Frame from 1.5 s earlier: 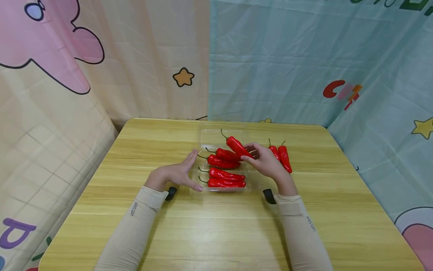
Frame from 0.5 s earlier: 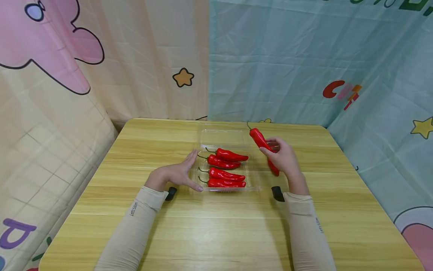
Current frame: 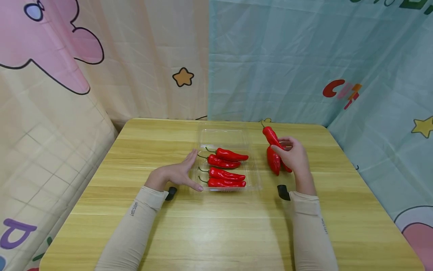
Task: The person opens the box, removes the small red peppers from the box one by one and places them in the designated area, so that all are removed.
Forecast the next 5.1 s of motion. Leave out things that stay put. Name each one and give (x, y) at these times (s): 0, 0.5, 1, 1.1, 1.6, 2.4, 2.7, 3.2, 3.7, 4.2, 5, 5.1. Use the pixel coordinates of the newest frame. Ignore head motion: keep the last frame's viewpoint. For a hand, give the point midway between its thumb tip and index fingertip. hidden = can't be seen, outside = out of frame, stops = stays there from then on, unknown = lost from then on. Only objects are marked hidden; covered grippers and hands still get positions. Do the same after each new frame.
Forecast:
red pepper: (273, 139) (285, 139) (292, 146) (293, 147) (296, 153) (295, 156) (296, 156) (299, 159) (299, 161) stops
right hand: (275, 143) (288, 144) (295, 151) (295, 152) (298, 159) (297, 162) (298, 161) (299, 154) (280, 143) (260, 147) (238, 159) (237, 160)

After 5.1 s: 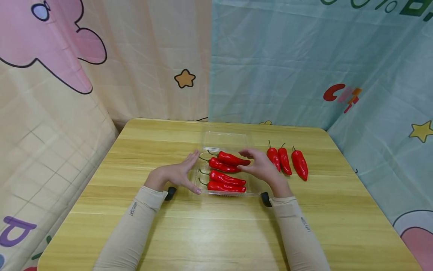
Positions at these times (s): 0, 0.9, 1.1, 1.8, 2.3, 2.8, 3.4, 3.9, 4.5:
red pepper: (231, 159) (229, 161) (229, 161) (229, 159) (237, 151) (257, 141) (289, 137) (310, 148) (305, 161)
right hand: (238, 161) (233, 167) (232, 167) (232, 166) (240, 159) (259, 148) (291, 143) (312, 154) (308, 168)

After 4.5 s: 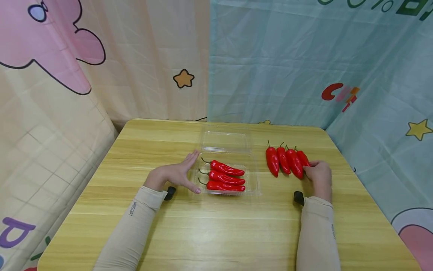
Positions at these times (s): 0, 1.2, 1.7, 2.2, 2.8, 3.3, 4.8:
red pepper: (226, 169) (226, 169) (226, 169) (226, 169) (224, 168) (224, 167) (263, 137)
right hand: (307, 167) (296, 143) (259, 150) (233, 167) (227, 173) (227, 173) (266, 144)

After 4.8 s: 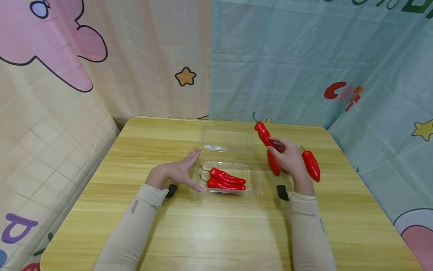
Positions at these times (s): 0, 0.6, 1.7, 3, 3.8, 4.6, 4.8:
red pepper: (265, 136) (316, 147) hidden (318, 164) stops
red pepper: (226, 176) (226, 176) (226, 176) (223, 175) (227, 168) (278, 146) (292, 150)
right hand: (268, 143) (319, 153) (316, 141) (225, 179) (230, 172) (281, 151) (294, 155)

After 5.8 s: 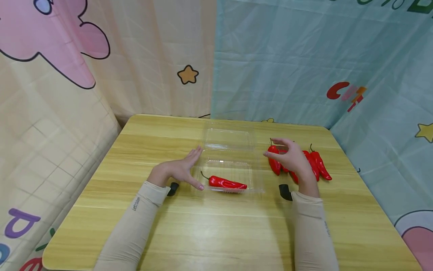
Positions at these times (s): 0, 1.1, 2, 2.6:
red pepper: (226, 183) (226, 183) (235, 169) hidden
right hand: (267, 147) (230, 184) (235, 171) unknown

